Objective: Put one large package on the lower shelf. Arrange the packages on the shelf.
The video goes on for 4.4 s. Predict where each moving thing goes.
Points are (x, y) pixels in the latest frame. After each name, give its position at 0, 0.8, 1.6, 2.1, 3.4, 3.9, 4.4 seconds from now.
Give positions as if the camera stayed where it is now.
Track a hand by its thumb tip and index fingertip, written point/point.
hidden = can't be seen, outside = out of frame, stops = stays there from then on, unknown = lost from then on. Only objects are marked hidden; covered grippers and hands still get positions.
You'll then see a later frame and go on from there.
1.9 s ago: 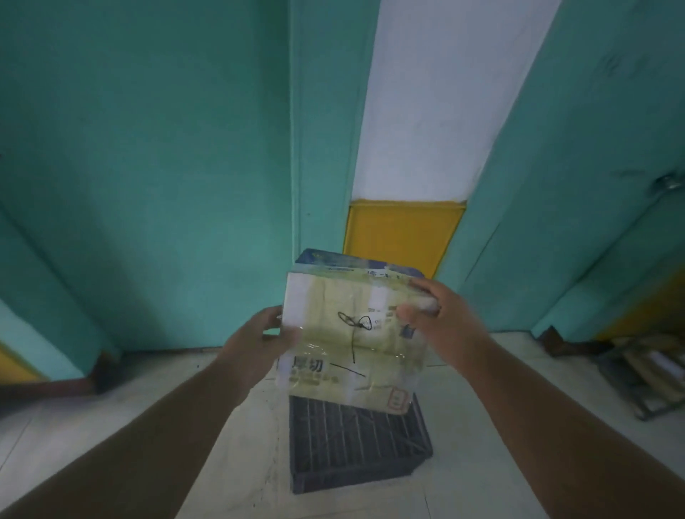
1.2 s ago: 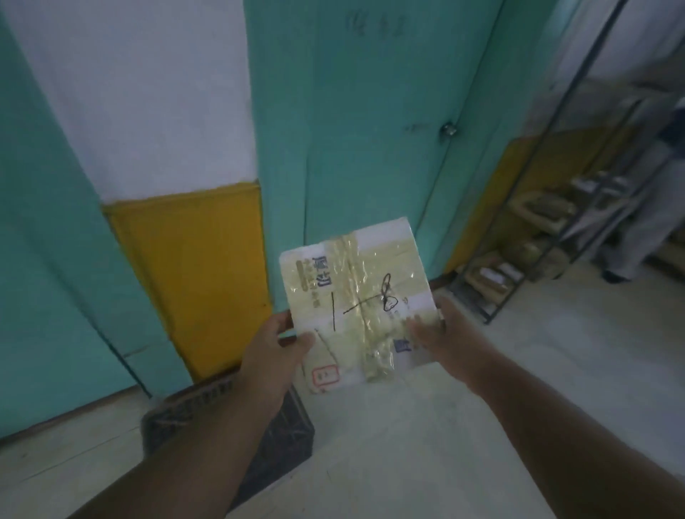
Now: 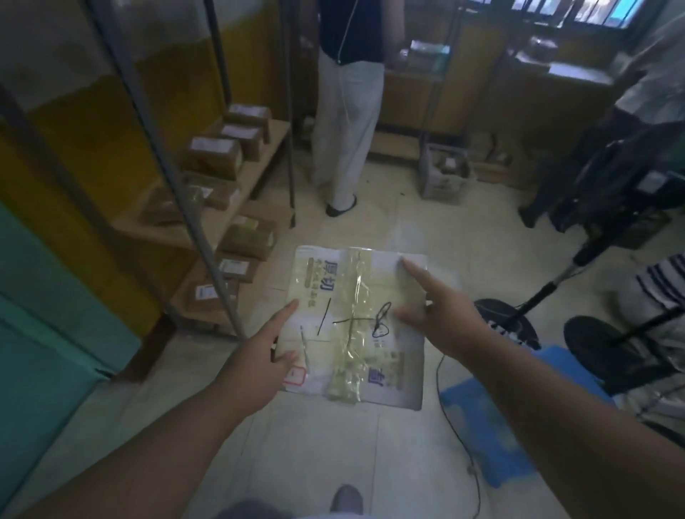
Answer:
white and blue taped carton: (353, 325) (402, 115) (322, 136) (296, 167) stops
left hand: (295, 349)/(299, 298) (368, 180)/(358, 151) (322, 183)/(300, 179) (297, 201)/(285, 198) (301, 208)/(289, 207) (342, 154)/(326, 153) (319, 100)/(300, 93)
right hand: (391, 308)/(402, 256) (401, 156)/(400, 134) (327, 165)/(321, 157) (295, 183)/(292, 184) (294, 193)/(286, 189) (339, 124)/(324, 122) (326, 14)/outside

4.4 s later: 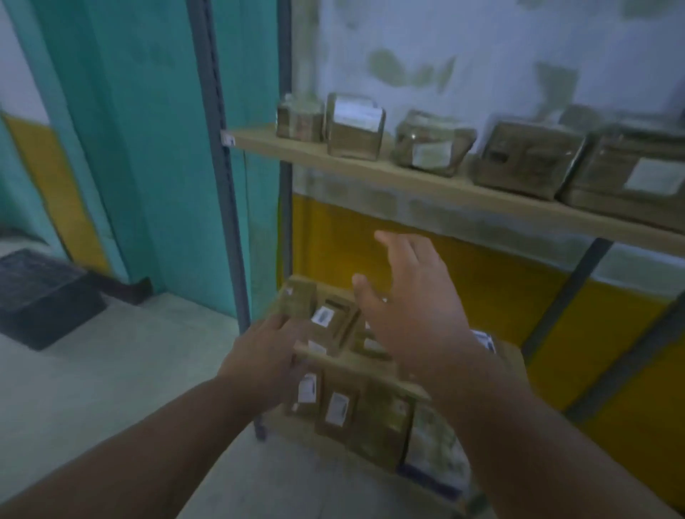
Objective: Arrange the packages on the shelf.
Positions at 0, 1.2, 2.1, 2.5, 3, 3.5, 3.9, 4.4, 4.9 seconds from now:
small taped box with pale green label: (300, 119) (269, 100) (275, 112) stops
small brown box with white label: (355, 127) (355, 127) (356, 127) (351, 130) (347, 129) (331, 121) stops
crumpled taped brown parcel: (432, 143) (432, 143) (432, 143) (432, 143) (432, 143) (431, 136) (424, 138) (407, 133) (399, 122)
left hand: (312, 356)/(313, 321) (263, 112)/(277, 105) (317, 99)/(331, 86) (318, 108)/(336, 91) (313, 108)/(327, 90) (394, 128)/(402, 111) (406, 140)/(401, 130) (383, 131)/(382, 123) (494, 120)/(505, 96)
right hand: (355, 272)/(375, 225) (304, 87)/(301, 80) (345, 87)/(351, 81) (343, 112)/(348, 100) (336, 112)/(340, 100) (437, 131)/(448, 115) (432, 145)/(444, 138) (414, 139)/(426, 139) (544, 137)/(558, 115)

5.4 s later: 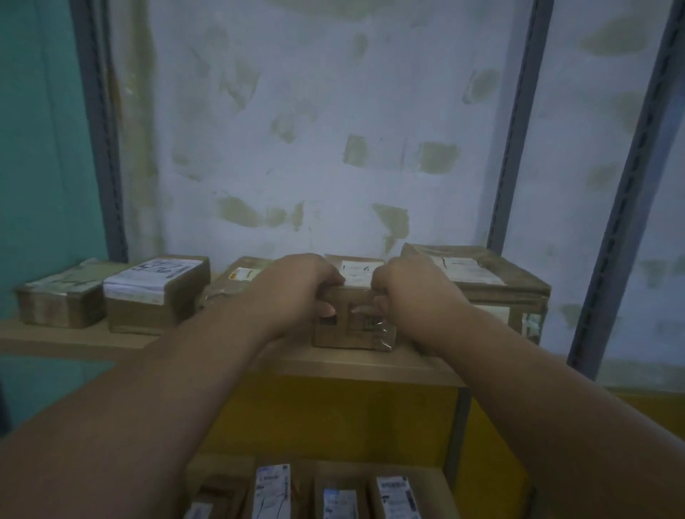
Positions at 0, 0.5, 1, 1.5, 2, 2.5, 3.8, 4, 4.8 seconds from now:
large taped brown box: (487, 291) (487, 291) (455, 302) (461, 306) (483, 306) (551, 300) hidden hidden hidden
small taped box with red-edged sticker: hidden hidden hidden hidden hidden hidden (145, 505) (151, 511) outside
left hand: (331, 308)/(342, 274) (325, 306)/(335, 272) (395, 295)/(393, 260) (438, 294)/(442, 273) (443, 295)/(445, 275) (359, 379)/(355, 350) outside outside/(122, 513) outside
right hand: (378, 291)/(380, 292) (366, 291)/(361, 278) (472, 304)/(478, 271) (489, 291)/(488, 281) (494, 294)/(498, 282) (405, 292)/(409, 252) (141, 515)/(148, 498) (153, 503)/(160, 477) outside/(142, 501)

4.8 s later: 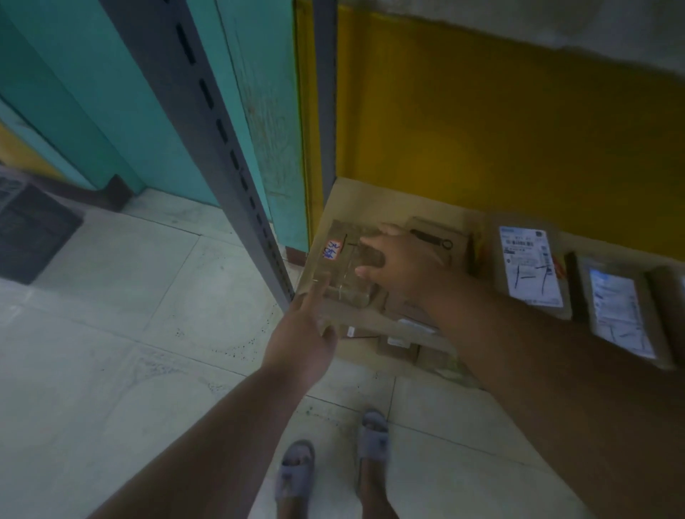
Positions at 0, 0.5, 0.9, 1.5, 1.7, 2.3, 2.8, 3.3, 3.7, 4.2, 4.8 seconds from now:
tall labelled box with yellow and orange print: (529, 268) (529, 268) (529, 268) (522, 275) (517, 283) (519, 283) (523, 289) stops
brown box with blue-cornered label: (619, 310) (619, 310) (619, 310) (619, 310) (619, 310) (619, 310) (619, 310) (642, 322) (670, 329) outside outside
brown box with black barcode label: (672, 305) (672, 305) (672, 305) (672, 305) (672, 305) (672, 305) (672, 305) outside outside outside outside
left hand: (331, 325)/(327, 268) (411, 344)/(416, 303) (412, 339)/(412, 303) (497, 313)/(503, 278) (486, 319)/(494, 289) (430, 337)/(440, 312) (515, 342)/(527, 314) (634, 360)/(657, 325) (631, 361)/(653, 335) (633, 364)/(652, 333) (439, 493)/(450, 439)
right hand: (356, 269)/(362, 233) (432, 282)/(433, 253) (427, 280)/(424, 245) (539, 300)/(541, 268) (529, 312)/(536, 279) (524, 328)/(519, 306) (645, 374)/(647, 337) outside outside outside (588, 488)/(594, 421)

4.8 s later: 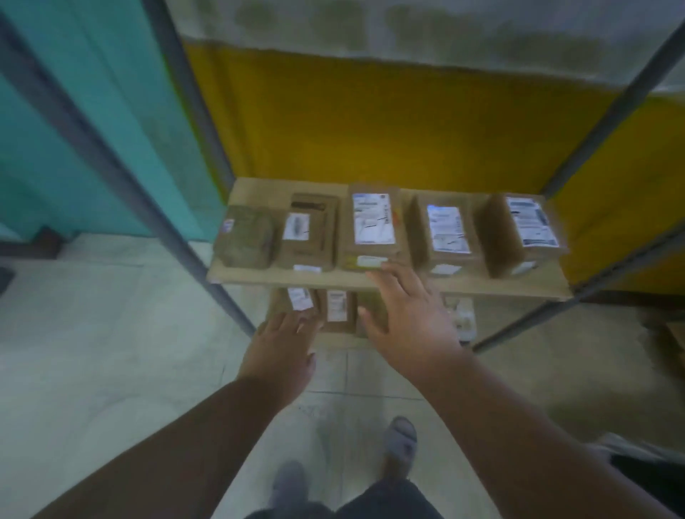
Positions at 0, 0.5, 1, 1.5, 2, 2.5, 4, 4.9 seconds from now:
white and blue taped carton: (460, 319) (460, 319) (460, 319) (460, 319) (460, 319) (460, 319) (460, 319) (435, 318)
brown box with yellow tape: (384, 323) (384, 323) (384, 323) (384, 323) (384, 323) (384, 323) (372, 306) (378, 308)
left hand: (311, 365)/(315, 328) (291, 359)/(288, 338) (296, 334)/(298, 320) (289, 338)/(281, 321) (294, 338)/(291, 322) (314, 335)/(321, 320) (352, 325)/(359, 320) (418, 336)/(428, 321)
right hand: (363, 306)/(369, 271) (304, 342)/(307, 320) (311, 316)/(310, 300) (296, 317)/(295, 303) (308, 310)/(309, 296) (325, 318)/(330, 307) (383, 329)/(383, 316) (447, 340)/(452, 326)

